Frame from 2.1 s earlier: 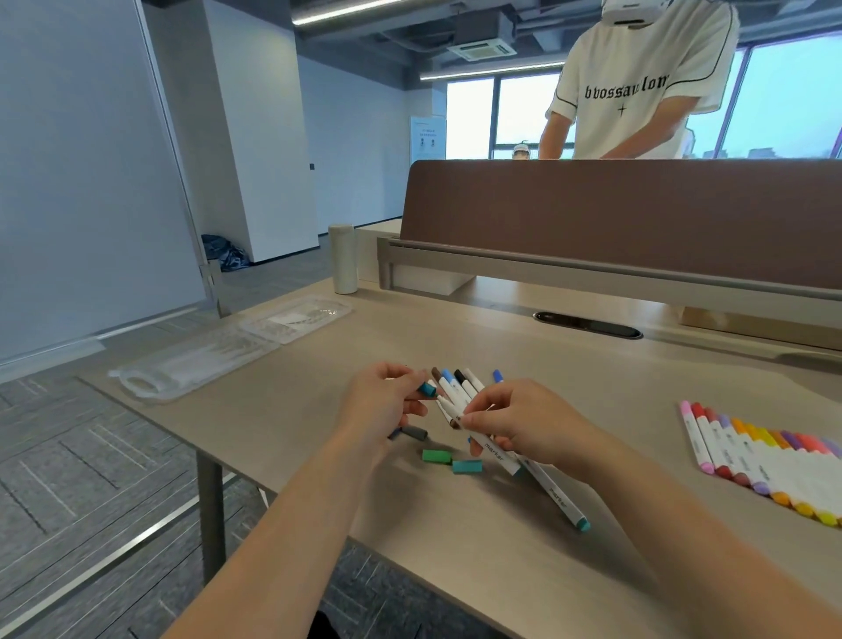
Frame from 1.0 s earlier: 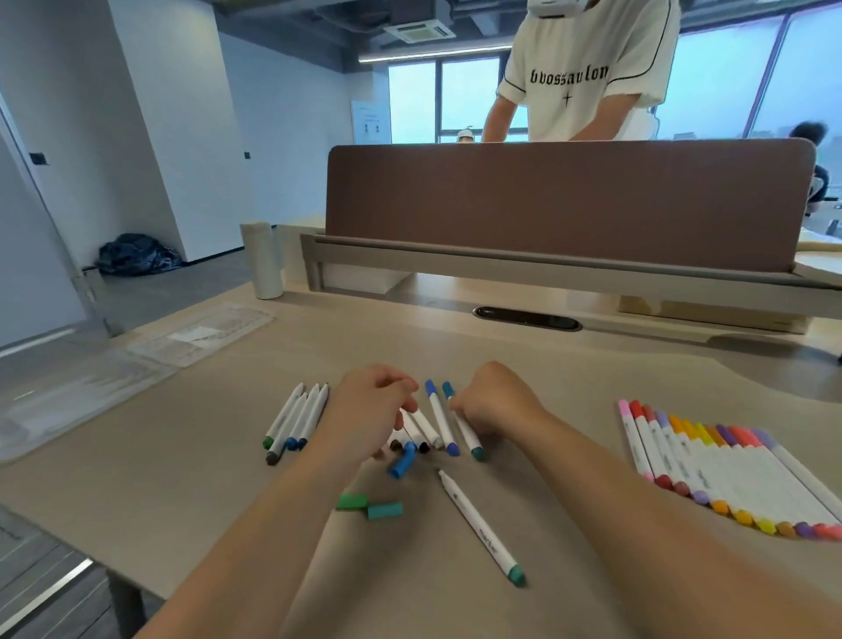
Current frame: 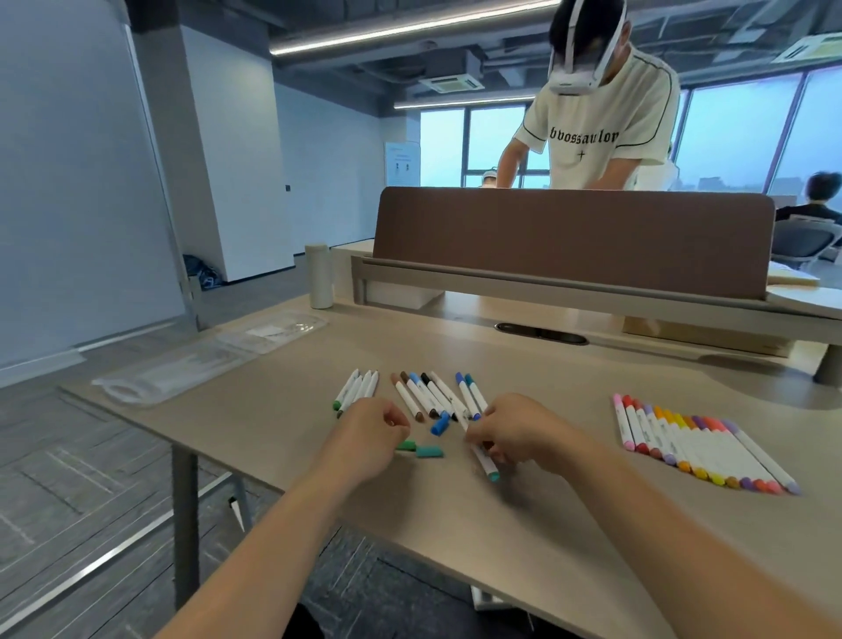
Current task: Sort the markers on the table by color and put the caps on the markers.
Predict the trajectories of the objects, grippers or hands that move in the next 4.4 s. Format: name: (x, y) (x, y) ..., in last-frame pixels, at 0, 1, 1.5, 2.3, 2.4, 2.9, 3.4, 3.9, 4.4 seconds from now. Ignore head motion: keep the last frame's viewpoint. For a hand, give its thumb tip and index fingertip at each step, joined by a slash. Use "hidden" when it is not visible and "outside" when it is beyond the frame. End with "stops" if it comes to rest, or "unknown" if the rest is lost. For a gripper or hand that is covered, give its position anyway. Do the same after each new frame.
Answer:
turquoise marker: (480, 451) (440, 425) (439, 429) (463, 387) (461, 383) (442, 379) hidden hidden hidden
turquoise cap: (429, 452) (410, 411) (400, 390) (443, 366) (445, 366) (439, 373) hidden hidden hidden
navy marker: (364, 387) (364, 387) (364, 387) (364, 387) (364, 387) (364, 387) (364, 387) (366, 374) (378, 372)
left hand: (400, 424)/(412, 428) (400, 388)/(406, 387) (390, 386)/(400, 383) (416, 367)/(423, 368) (415, 369)/(424, 373) (399, 373)/(409, 380) (333, 378)/(342, 382) (373, 384)/(356, 387) (375, 379)/(364, 384)
right hand: (468, 435)/(479, 445) (432, 425)/(436, 427) (432, 429)/(435, 431) (460, 385)/(466, 398) (461, 384)/(468, 398) (442, 388)/(448, 396) (390, 382)/(392, 391) (392, 371)/(396, 380) (396, 368)/(401, 380)

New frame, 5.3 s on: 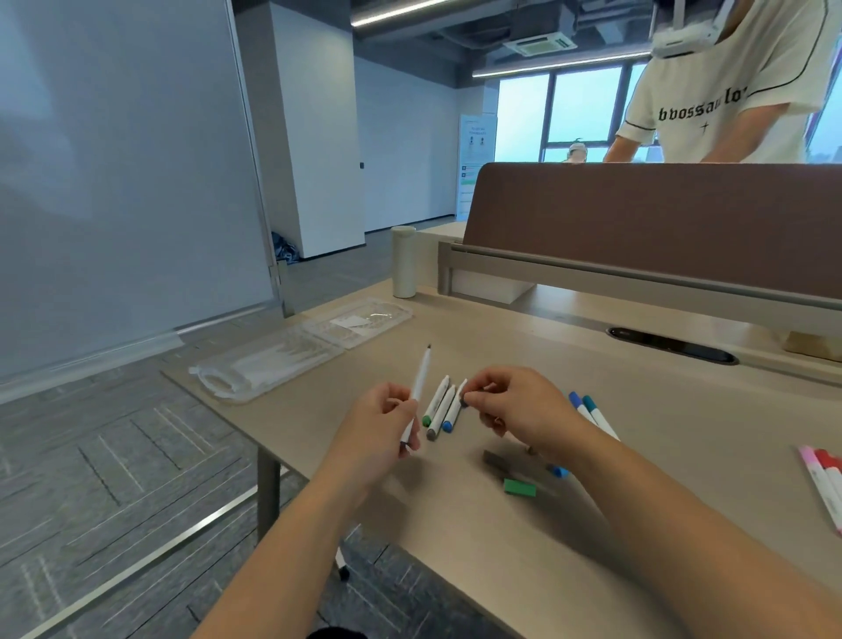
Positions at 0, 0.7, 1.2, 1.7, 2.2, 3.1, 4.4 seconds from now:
navy marker: (416, 394) (438, 405) (442, 404) (455, 405) (470, 405) (513, 421) (513, 421)
navy cap: hidden (477, 373) (477, 383) (490, 377) (490, 386) stops
blue marker: (455, 406) (455, 406) (455, 406) (455, 406) (455, 406) hidden (497, 402)
left hand: (412, 399)/(419, 403) (419, 417)/(432, 420) (423, 415)/(436, 419) (431, 418)/(447, 421) (451, 416)/(456, 431) (478, 389)/(466, 408) (499, 413)/(497, 416)
right hand: (468, 391)/(463, 397) (491, 364)/(474, 368) (482, 382)/(475, 375) (502, 362)/(501, 366) (499, 372)/(494, 376) (525, 373)/(516, 381) (549, 433)/(565, 438)

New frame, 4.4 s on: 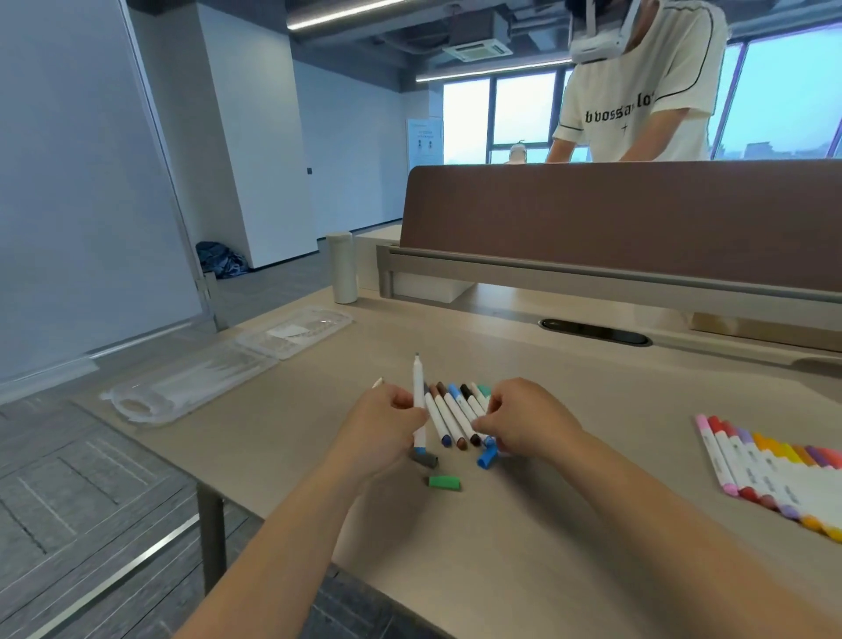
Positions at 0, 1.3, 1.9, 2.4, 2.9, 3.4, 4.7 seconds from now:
blue marker: (418, 401) (423, 429) (425, 414) (413, 406) (423, 405) (421, 418) (421, 418)
blue cap: (488, 456) (462, 373) (454, 389) (434, 381) (414, 386) hidden (416, 389)
left hand: (423, 411)/(422, 414) (426, 435)/(431, 433) (420, 418)/(426, 430) (416, 400)/(414, 423) (414, 397)/(412, 421) (354, 399)/(356, 408) (362, 420)/(366, 426)
right hand: (475, 425)/(490, 429) (471, 363)/(461, 382) (463, 381)/(451, 399) (434, 365)/(427, 385) (448, 375)/(442, 395) (402, 370)/(402, 390) (410, 452)/(419, 447)

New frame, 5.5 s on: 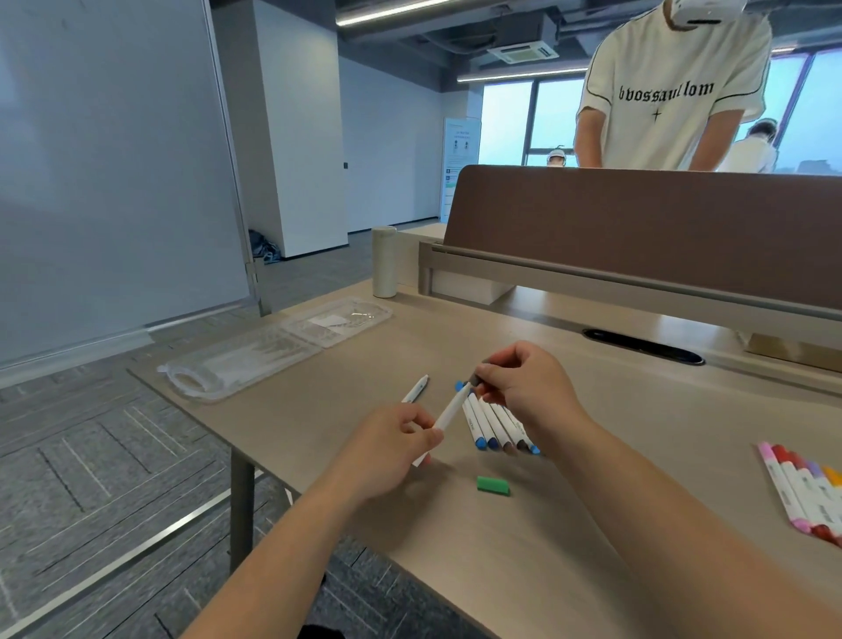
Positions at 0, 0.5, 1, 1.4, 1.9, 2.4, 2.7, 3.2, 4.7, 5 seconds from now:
gray cap: (475, 379) (461, 388) (455, 390) stops
green marker: (414, 391) (414, 391) (414, 391) (414, 391) (421, 386) (439, 432) (447, 451) (474, 463) (434, 434) (446, 420)
green cap: (493, 486) (493, 486) (493, 486) (493, 486) (493, 486) (485, 483) (493, 464) (511, 386) (432, 394) (443, 390)
left hand: (441, 427)/(437, 439) (444, 425)/(444, 445) (445, 414)/(439, 429) (399, 389)/(395, 394) (409, 398)/(400, 420) (435, 443)/(435, 450) (442, 460)/(442, 460) (469, 474)/(471, 469) (425, 440)/(432, 456) (442, 419)/(440, 434)
right hand: (482, 369)/(485, 369) (470, 379)/(468, 379) (486, 370)/(478, 368) (461, 375)/(450, 383) (463, 380)/(455, 386) (483, 489)/(485, 477) (499, 463)/(506, 468) (514, 377)/(514, 369) (480, 403)/(471, 403) (481, 396)/(472, 408)

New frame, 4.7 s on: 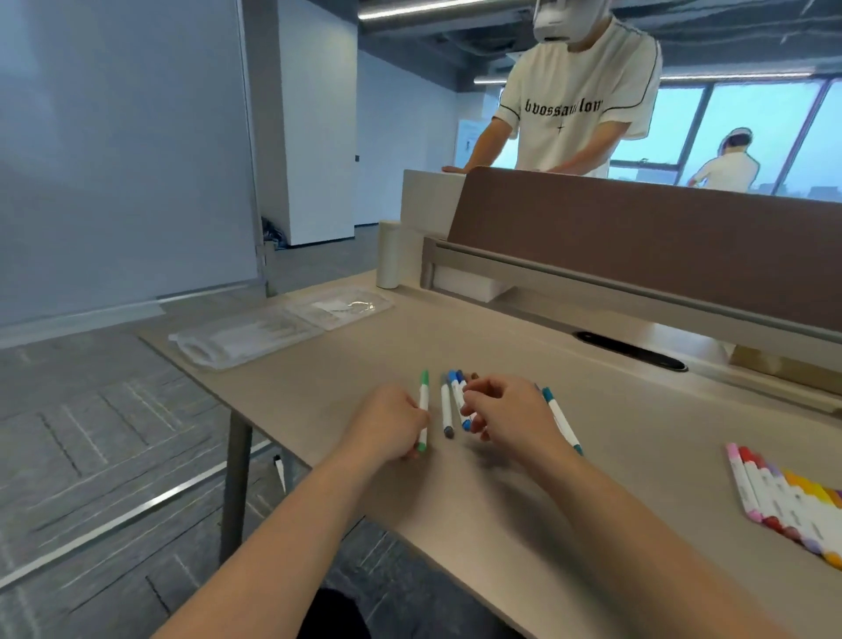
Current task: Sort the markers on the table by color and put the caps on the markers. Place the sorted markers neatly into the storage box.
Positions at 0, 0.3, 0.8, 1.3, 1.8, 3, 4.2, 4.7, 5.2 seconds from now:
green marker: (424, 411) (435, 401) (441, 408) stops
clear plastic storage box: (292, 321) (292, 321) (292, 321) (292, 321) (292, 320) (470, 348) outside (753, 635) (753, 635)
left hand: (415, 418)/(421, 432) (433, 402)/(430, 415) (409, 368)/(402, 387) (297, 329)/(296, 347) (295, 335)/(294, 342) (432, 373)/(412, 375) outside outside/(834, 583) (742, 452)/(738, 472)
right hand: (468, 387)/(461, 386) (470, 381)/(461, 391) (442, 365)/(434, 374) (337, 341)/(331, 349) (348, 327)/(341, 313) (520, 363)/(518, 372) outside outside (801, 483)/(791, 496)

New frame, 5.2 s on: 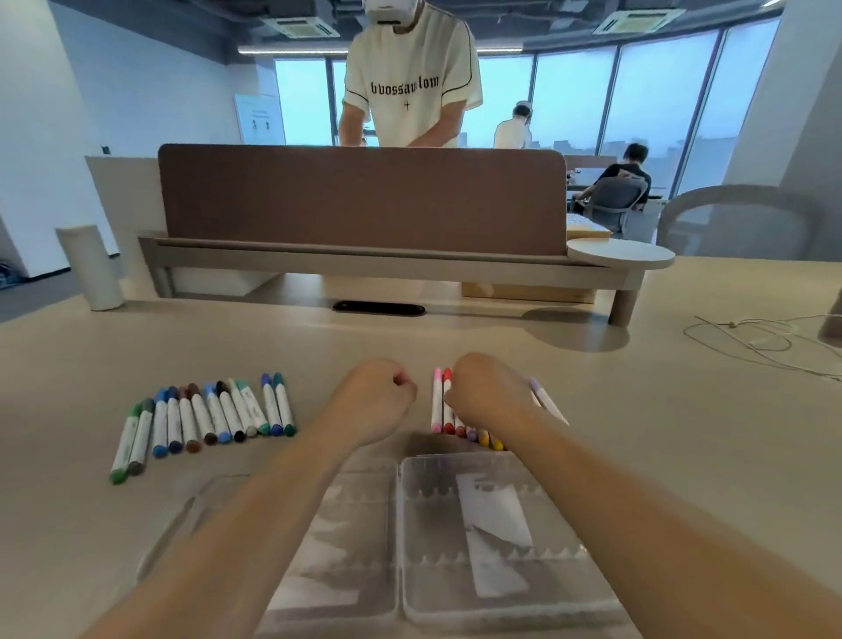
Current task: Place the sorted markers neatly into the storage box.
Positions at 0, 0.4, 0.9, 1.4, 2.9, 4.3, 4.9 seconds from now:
red marker: (447, 401) (446, 412) (459, 395) (594, 500) (580, 521) stops
coral orange marker: (532, 410) (532, 410) (532, 410) (532, 410) (532, 410) (571, 505) (578, 518)
left hand: (408, 381)/(410, 399) (405, 375)/(404, 393) (409, 378)/(406, 402) (563, 490)/(575, 461) (518, 412)/(529, 417) (549, 479)/(553, 457) (604, 547)/(584, 523)
right hand: (462, 388)/(460, 400) (454, 386)/(452, 392) (451, 374)/(469, 390) (611, 502)/(629, 529) (556, 419)/(562, 417) (580, 503)/(613, 533) (578, 502)/(618, 524)

